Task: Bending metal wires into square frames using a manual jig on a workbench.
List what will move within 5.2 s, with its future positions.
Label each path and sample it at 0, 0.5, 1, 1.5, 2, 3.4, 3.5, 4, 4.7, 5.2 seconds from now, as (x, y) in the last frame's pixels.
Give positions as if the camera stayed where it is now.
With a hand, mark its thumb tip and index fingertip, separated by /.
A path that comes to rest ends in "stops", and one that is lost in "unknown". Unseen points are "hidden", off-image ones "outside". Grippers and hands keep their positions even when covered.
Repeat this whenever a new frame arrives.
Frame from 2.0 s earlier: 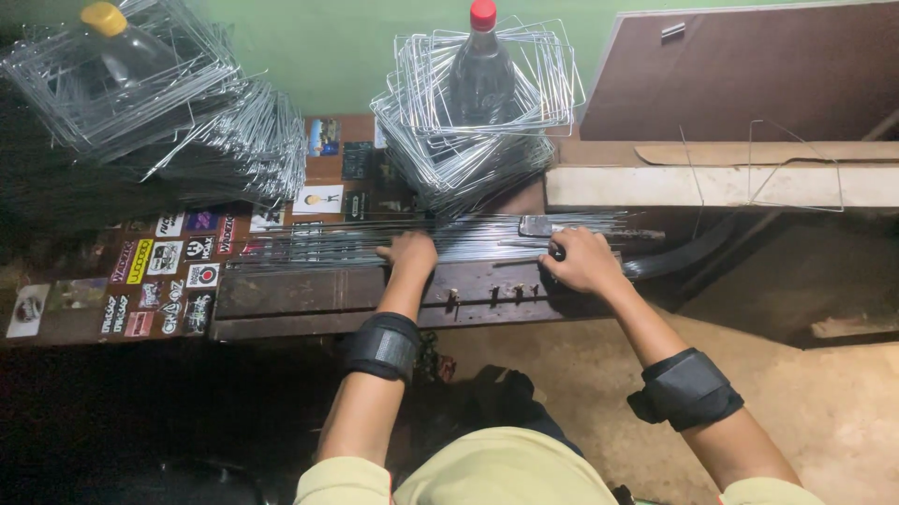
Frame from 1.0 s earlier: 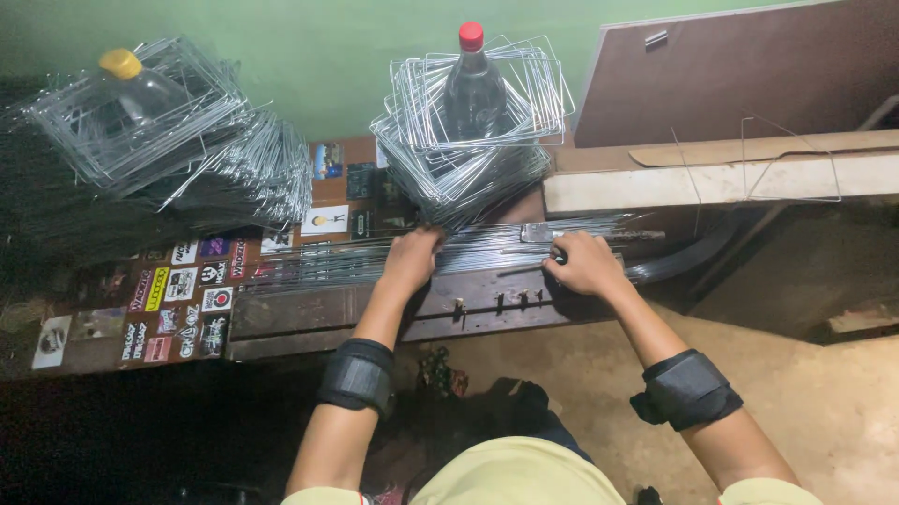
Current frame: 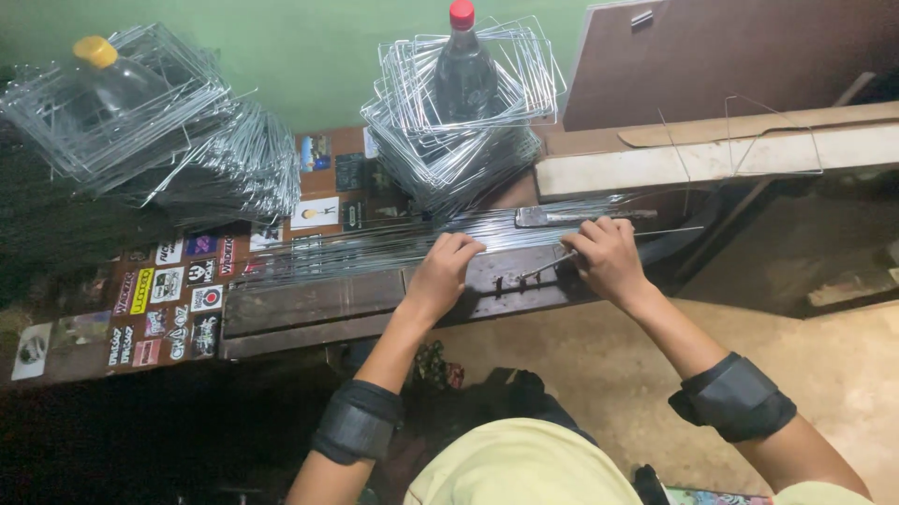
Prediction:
single metal wire: (501, 248) (562, 252) (598, 257) (639, 254) (616, 258) (608, 263) (609, 262) (618, 260) stops
metal bending lever tool: (562, 260) (622, 258) (595, 266) (621, 262) (619, 260) (630, 258) (632, 256) (637, 253) (633, 255) (643, 241)
left hand: (463, 270)/(482, 247) (440, 272)/(441, 264) (474, 278)/(477, 270) (469, 283)/(470, 276) (469, 284)/(467, 280) (489, 312)/(475, 279) (489, 311)/(474, 279) (489, 311)/(477, 279) (505, 313)/(485, 274) (506, 314)/(485, 274)
right hand: (577, 260)/(566, 243) (631, 261)/(627, 247) (599, 268)/(597, 257) (631, 264)/(628, 258) (626, 264)/(625, 258) (643, 267)/(635, 256) (642, 265)/(636, 254) (647, 260)/(643, 255) (642, 263)/(639, 252) (646, 251)/(645, 240)

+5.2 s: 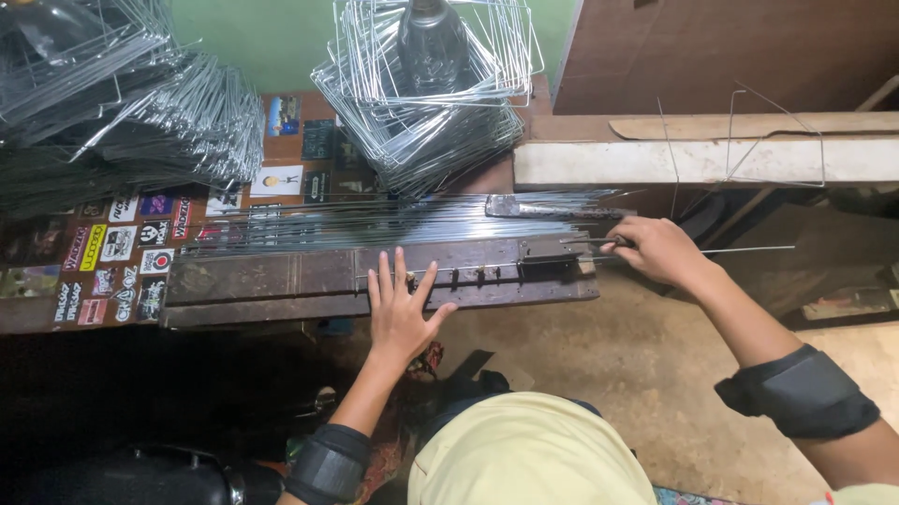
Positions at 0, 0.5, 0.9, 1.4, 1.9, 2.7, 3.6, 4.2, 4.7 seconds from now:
metal bending lever tool: (608, 240) (640, 226) (631, 228) (608, 221) (588, 217) (589, 221) (606, 234) (618, 250) (625, 259)
right hand: (610, 251)/(612, 239) (657, 231)/(669, 223) (650, 219)/(658, 222) (625, 206)/(633, 211) (590, 196)/(599, 198) (612, 210)/(603, 203) (634, 233)/(630, 224) (644, 263)/(640, 265) (640, 277)/(645, 279)

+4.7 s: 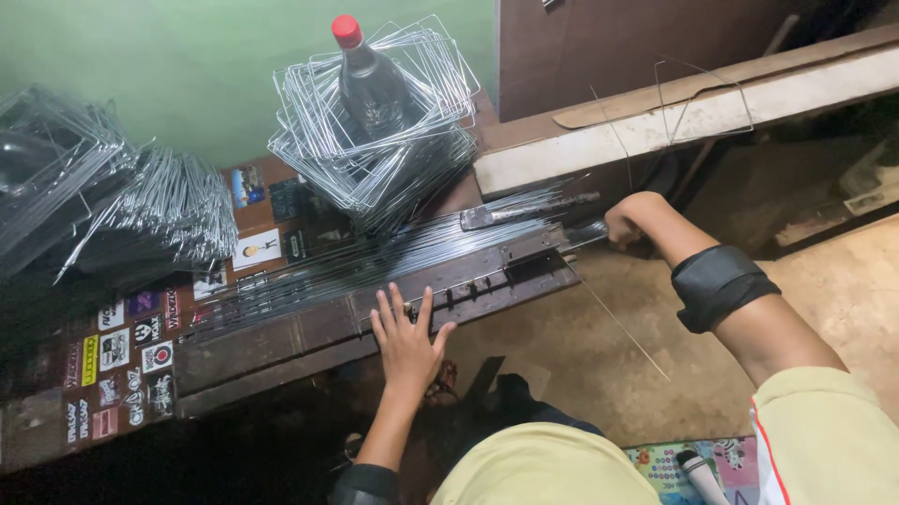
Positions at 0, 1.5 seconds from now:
metal bending lever tool: (604, 237) (607, 259)
right hand: (622, 250)/(627, 251) (623, 277)/(636, 278)

